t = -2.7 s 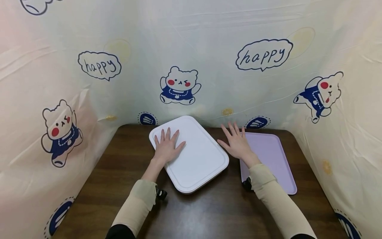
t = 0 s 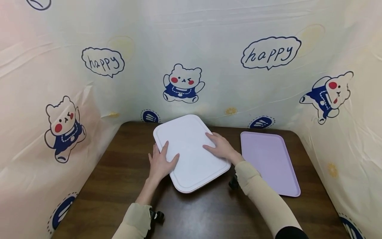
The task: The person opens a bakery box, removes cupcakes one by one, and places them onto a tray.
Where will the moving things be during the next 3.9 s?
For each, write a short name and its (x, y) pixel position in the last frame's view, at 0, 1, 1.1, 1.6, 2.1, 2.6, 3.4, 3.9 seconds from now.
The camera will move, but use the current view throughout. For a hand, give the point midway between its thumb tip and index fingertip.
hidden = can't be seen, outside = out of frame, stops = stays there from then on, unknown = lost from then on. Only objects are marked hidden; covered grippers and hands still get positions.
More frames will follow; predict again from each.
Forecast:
white plastic box lid: (192, 153) (196, 152) (197, 151) (198, 151) stops
yellow plastic box: (192, 156) (196, 154) (197, 154) (198, 153) (200, 153) stops
left hand: (167, 148) (174, 144) (175, 143) (178, 142) (181, 141) unknown
right hand: (200, 139) (206, 144) (207, 144) (209, 146) (212, 148) (214, 149) (219, 141) (221, 146)

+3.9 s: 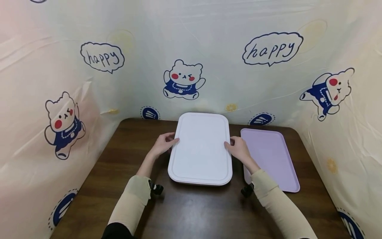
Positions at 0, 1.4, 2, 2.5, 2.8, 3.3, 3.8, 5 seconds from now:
white plastic box lid: (202, 147) (178, 148) (156, 148) (150, 146) (146, 145) (144, 149) (145, 151) (148, 152)
left hand: (171, 136) (146, 142) (125, 142) (119, 142) (118, 142) (116, 149) (118, 150) (123, 151)
right hand: (221, 143) (201, 138) (179, 139) (167, 137) (159, 141) (156, 147) stops

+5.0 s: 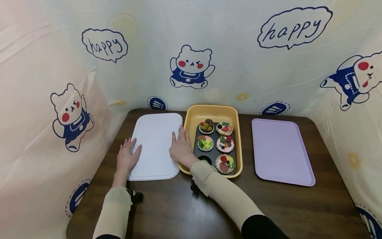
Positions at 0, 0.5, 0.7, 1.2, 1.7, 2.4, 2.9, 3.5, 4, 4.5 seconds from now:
cream cupcake with berries and green leaf: (224, 129) (224, 129) (224, 129) (224, 129) (224, 129) (224, 129) (223, 128) (221, 128) (223, 122) (226, 121)
left hand: (131, 143) (133, 143) (138, 143) (157, 145) (181, 152) (186, 154) stops
right hand: (166, 139) (167, 139) (166, 138) (174, 127) (200, 120) (214, 124) (216, 133) (215, 129) (216, 121) (220, 120)

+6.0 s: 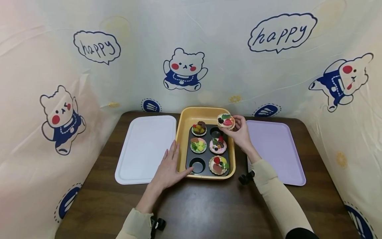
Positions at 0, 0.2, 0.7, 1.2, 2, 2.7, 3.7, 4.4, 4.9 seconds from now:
cream cupcake with berries and green leaf: (226, 121) (230, 123) (245, 127) (263, 132) (280, 130) (281, 128) (278, 130) stops
right hand: (222, 123) (226, 124) (241, 127) (258, 132) (275, 131) (277, 129) (274, 130) (276, 130) (281, 130)

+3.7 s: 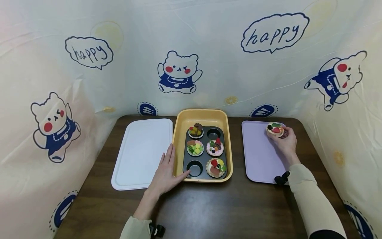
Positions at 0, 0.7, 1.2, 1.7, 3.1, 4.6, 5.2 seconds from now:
right hand: (271, 130) (273, 130) (278, 130) (277, 132) (237, 134) (209, 145) (210, 148)

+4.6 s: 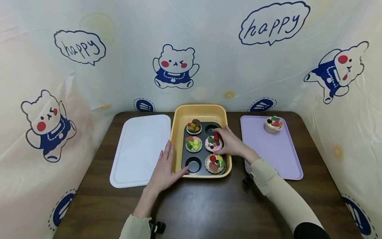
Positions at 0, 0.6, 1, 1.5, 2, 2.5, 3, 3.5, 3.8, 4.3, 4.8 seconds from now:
pink frosted cupcake with berries: (214, 143) (213, 143) (214, 141) (213, 143) (213, 138) (218, 134) (222, 131) (231, 129) (239, 127) (248, 124) (250, 121)
right hand: (207, 141) (208, 145) (207, 143) (207, 143) (207, 140) (212, 134) (220, 130) (229, 129) (236, 128) (244, 126) (247, 122)

